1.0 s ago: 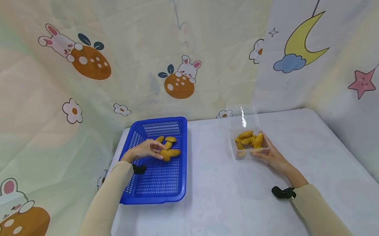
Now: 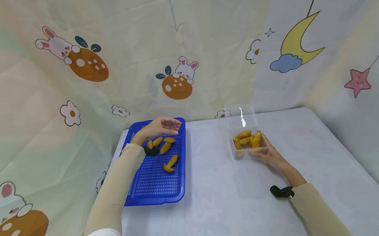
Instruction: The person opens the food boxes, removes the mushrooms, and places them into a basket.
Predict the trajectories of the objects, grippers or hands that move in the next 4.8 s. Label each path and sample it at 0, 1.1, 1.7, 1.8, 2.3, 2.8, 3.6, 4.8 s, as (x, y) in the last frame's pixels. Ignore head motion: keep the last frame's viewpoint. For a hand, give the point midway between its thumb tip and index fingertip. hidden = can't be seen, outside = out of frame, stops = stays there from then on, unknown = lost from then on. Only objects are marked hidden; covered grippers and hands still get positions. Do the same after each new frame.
yellow toy mushroom: (256, 140) (256, 140) (256, 140) (256, 140) (257, 141) (258, 141) (257, 139) (234, 124)
left hand: (180, 129) (243, 126) (257, 135) (258, 135) (261, 137) (263, 139) (261, 136) (232, 116)

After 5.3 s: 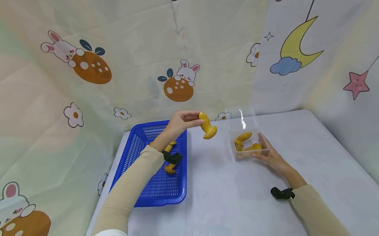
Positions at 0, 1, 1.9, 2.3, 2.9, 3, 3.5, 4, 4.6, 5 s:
yellow toy mushroom: (207, 127) (163, 149) (159, 159) (168, 157) stops
left hand: (204, 118) (159, 142) (158, 153) (158, 144) (182, 129) (189, 127) (227, 127) (239, 139) (244, 143) (247, 146)

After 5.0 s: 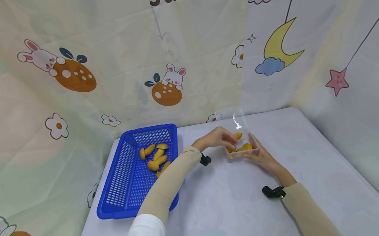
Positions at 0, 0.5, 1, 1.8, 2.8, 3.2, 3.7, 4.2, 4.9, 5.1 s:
yellow toy mushroom: (231, 150) (233, 149) (235, 148) (234, 145) (222, 130) (194, 126) (161, 135) (160, 150) stops
left hand: (237, 146) (238, 150) (239, 150) (240, 142) (220, 123) (191, 119) (157, 130) (157, 146) (153, 143) (155, 138)

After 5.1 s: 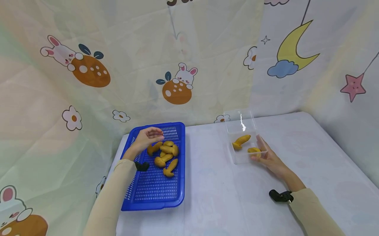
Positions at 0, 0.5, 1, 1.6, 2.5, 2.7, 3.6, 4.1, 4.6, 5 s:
yellow toy mushroom: (254, 152) (254, 152) (254, 152) (254, 152) (254, 152) (254, 152) (255, 150) (255, 145) (252, 135) (240, 136)
left hand: (164, 135) (180, 126) (211, 124) (239, 136) (253, 150) (253, 150) (257, 150) (258, 141) (251, 130) (238, 130)

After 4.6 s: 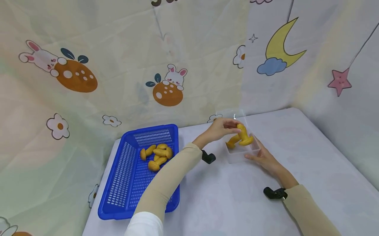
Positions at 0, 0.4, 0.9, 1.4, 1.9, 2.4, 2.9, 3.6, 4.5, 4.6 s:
yellow toy mushroom: (244, 134) (232, 136) (203, 140) (176, 156) (155, 169) (149, 171) (148, 172) (150, 169) stops
left hand: (243, 129) (230, 129) (200, 133) (173, 150) (152, 164) (147, 166) (146, 167) (152, 148) (207, 127) (211, 128)

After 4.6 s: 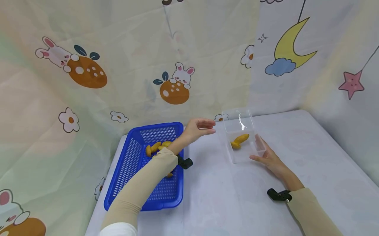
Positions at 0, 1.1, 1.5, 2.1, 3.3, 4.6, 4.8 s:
yellow toy mushroom: (240, 140) (240, 140) (241, 140) (241, 140) (247, 148) (249, 148) (249, 145)
left hand: (216, 127) (248, 136) (249, 137) (248, 138) (255, 143) (257, 145) (258, 142)

